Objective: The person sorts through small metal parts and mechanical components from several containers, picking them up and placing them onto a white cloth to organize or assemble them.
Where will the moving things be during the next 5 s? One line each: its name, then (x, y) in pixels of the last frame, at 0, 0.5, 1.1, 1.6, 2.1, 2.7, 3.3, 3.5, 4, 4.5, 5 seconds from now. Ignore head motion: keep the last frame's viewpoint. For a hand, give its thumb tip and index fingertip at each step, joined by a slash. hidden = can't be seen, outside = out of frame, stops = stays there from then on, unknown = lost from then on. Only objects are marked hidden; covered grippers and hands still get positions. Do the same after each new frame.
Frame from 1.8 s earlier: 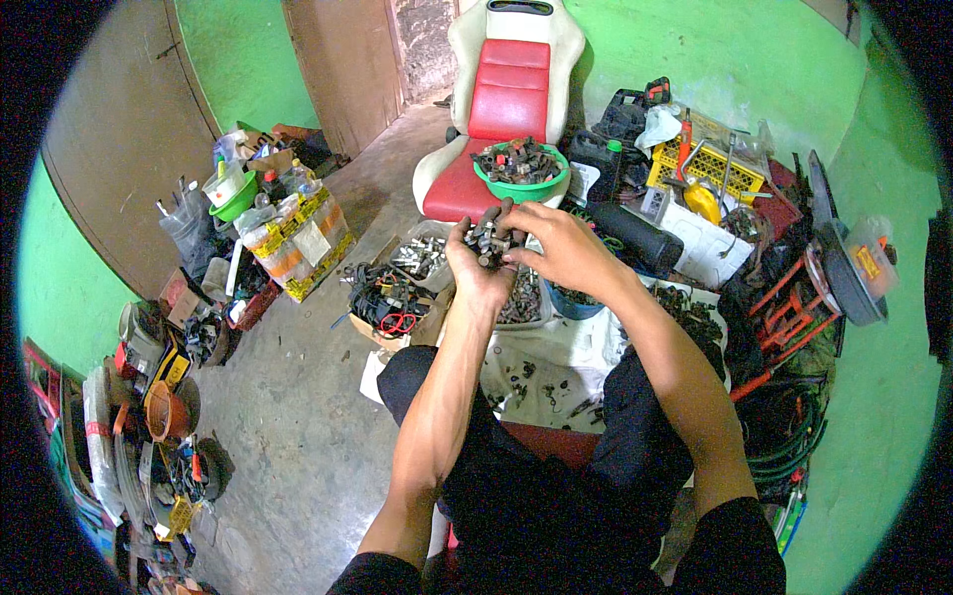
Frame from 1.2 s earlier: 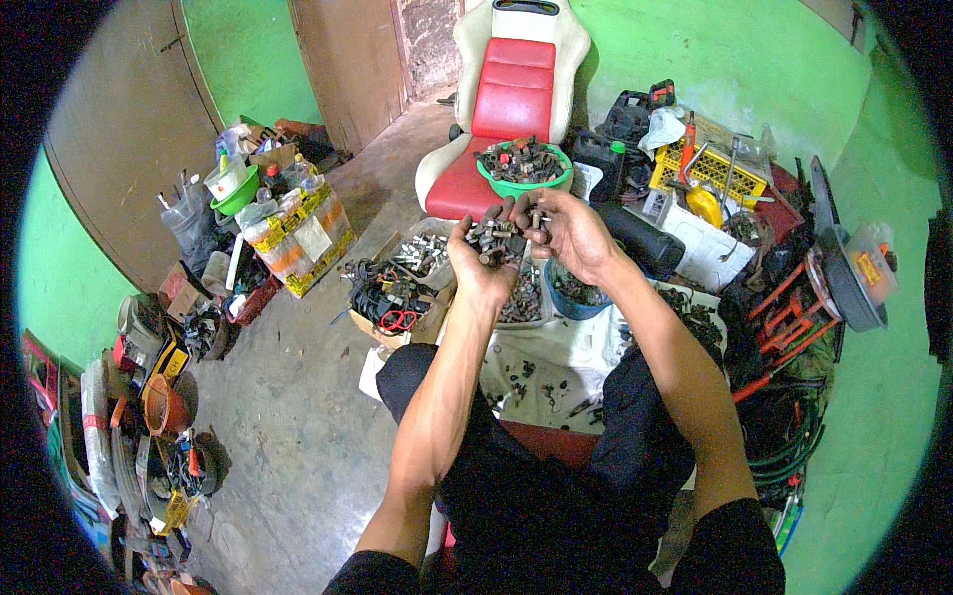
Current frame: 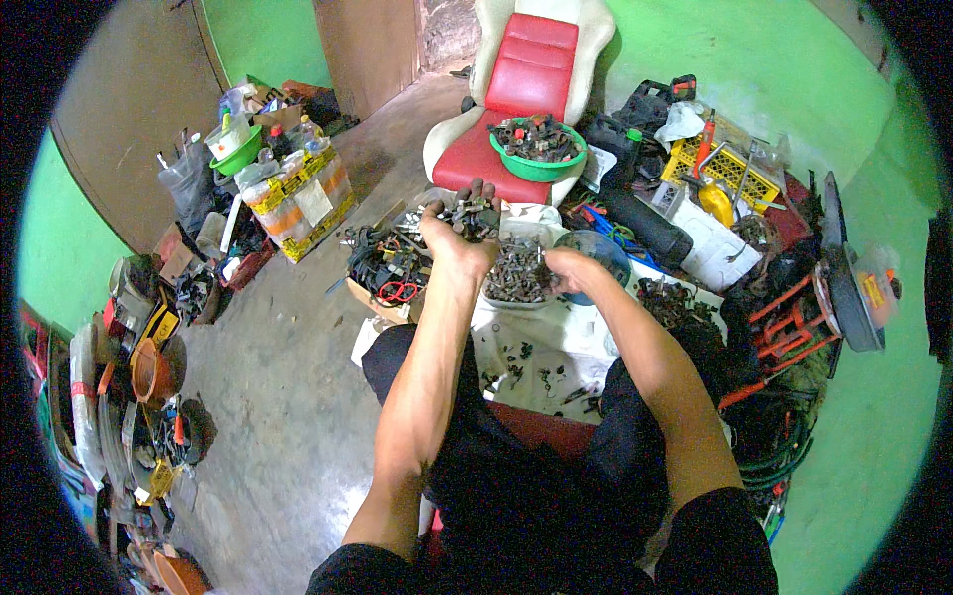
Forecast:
handful of mixed metal bolts and parts: (469, 217) (471, 213) (500, 198) (506, 196) (519, 196) (541, 219) (547, 228) (545, 224) (539, 222) (550, 230) (533, 218)
few small dark screws: hidden hidden hidden hidden hidden (577, 189) hidden hidden hidden (606, 181) (600, 189)
left hand: (439, 203)/(465, 183) (439, 196)/(467, 176) (463, 172)/(510, 141) (480, 180)/(518, 166) (488, 174)/(528, 172) (499, 186)/(555, 181) (503, 185)/(563, 196) (500, 182)/(559, 193) (502, 182)/(554, 191) (513, 187)/(561, 199) (510, 174)/(558, 158)
right hand: (534, 260)/(524, 262) (538, 193)/(529, 189) (539, 232)/(527, 201) (530, 242)/(509, 216) (530, 223)/(529, 206) (591, 158)/(571, 162) (555, 221)/(556, 197) (548, 240)/(543, 211) (541, 226)/(541, 212) (618, 150)/(598, 160) (576, 176)/(570, 184)

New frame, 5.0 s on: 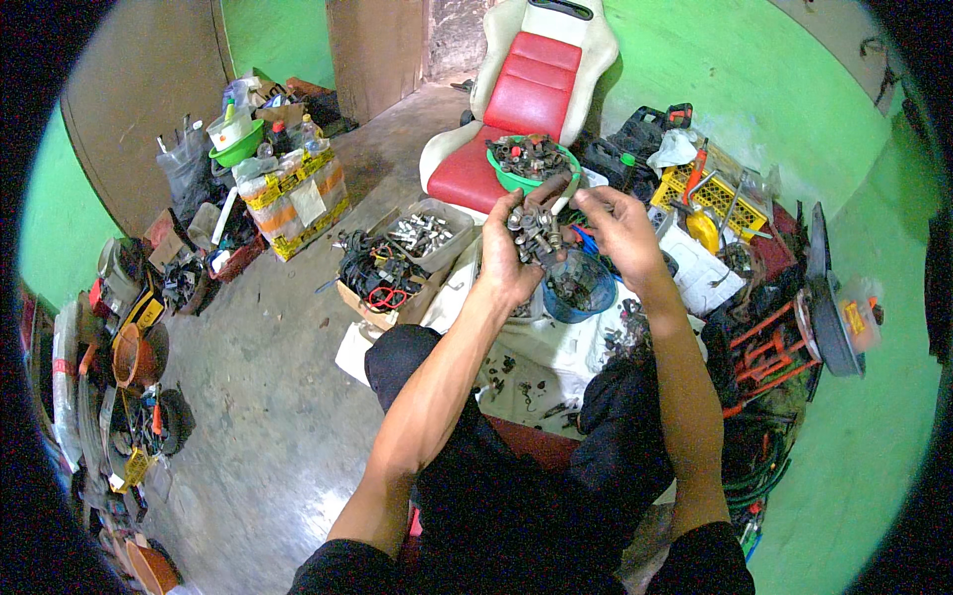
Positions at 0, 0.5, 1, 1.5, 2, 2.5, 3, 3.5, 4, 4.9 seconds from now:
handful of mixed metal bolts and parts: (536, 234) (552, 247) (543, 242) (531, 235) (527, 233) (528, 233) (532, 236) (529, 235) (517, 231) (526, 236)
few small dark screws: (601, 211) (595, 218) (588, 224) (625, 212) hidden hidden hidden (605, 212) (589, 241) hidden
left hand: (518, 190)/(564, 179) (543, 197)/(577, 209) (534, 199)/(575, 191) (514, 197)/(558, 179) (491, 206)/(523, 203) (504, 202)/(539, 202) (507, 204)/(547, 204) (498, 196)/(544, 193) (498, 190)/(541, 159) (513, 194)/(558, 162)
right hand: (580, 197)/(573, 204) (564, 221)/(559, 224) (593, 187)/(572, 197) (635, 179)/(617, 187) (562, 209)/(559, 225) (544, 232)/(540, 219) (554, 226)/(557, 221) (618, 184)/(600, 186) (546, 250)/(554, 230) (562, 236)/(557, 217)

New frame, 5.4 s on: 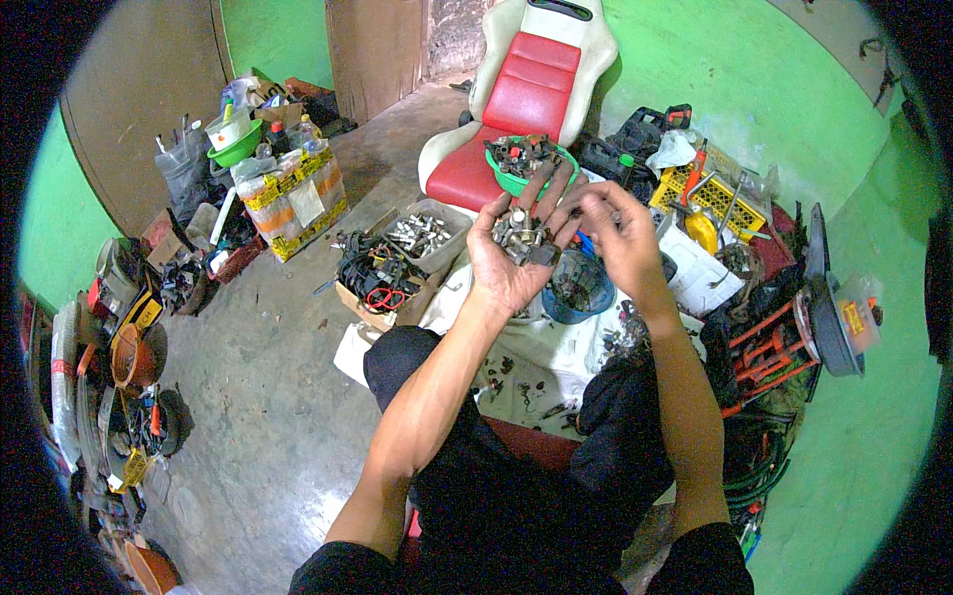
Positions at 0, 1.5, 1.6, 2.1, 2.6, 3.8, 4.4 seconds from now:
handful of mixed metal bolts and parts: (523, 237) (515, 231) (514, 230) (510, 229) (479, 232) (508, 238) (540, 240)
few small dark screws: hidden (585, 246) (580, 250) (562, 237) (547, 225) hidden hidden
left hand: (506, 194)/(550, 162) (493, 192)/(539, 164) (491, 193)/(535, 165) (480, 193)/(521, 165) (446, 217)/(473, 196) (486, 215)/(511, 209) (514, 201)/(548, 203)
right hand: (584, 202)/(577, 201) (541, 244)/(552, 215) (538, 243)/(551, 210) (532, 242)/(545, 206) (521, 210)/(535, 195) (552, 222)/(536, 224) (586, 243)/(585, 221)

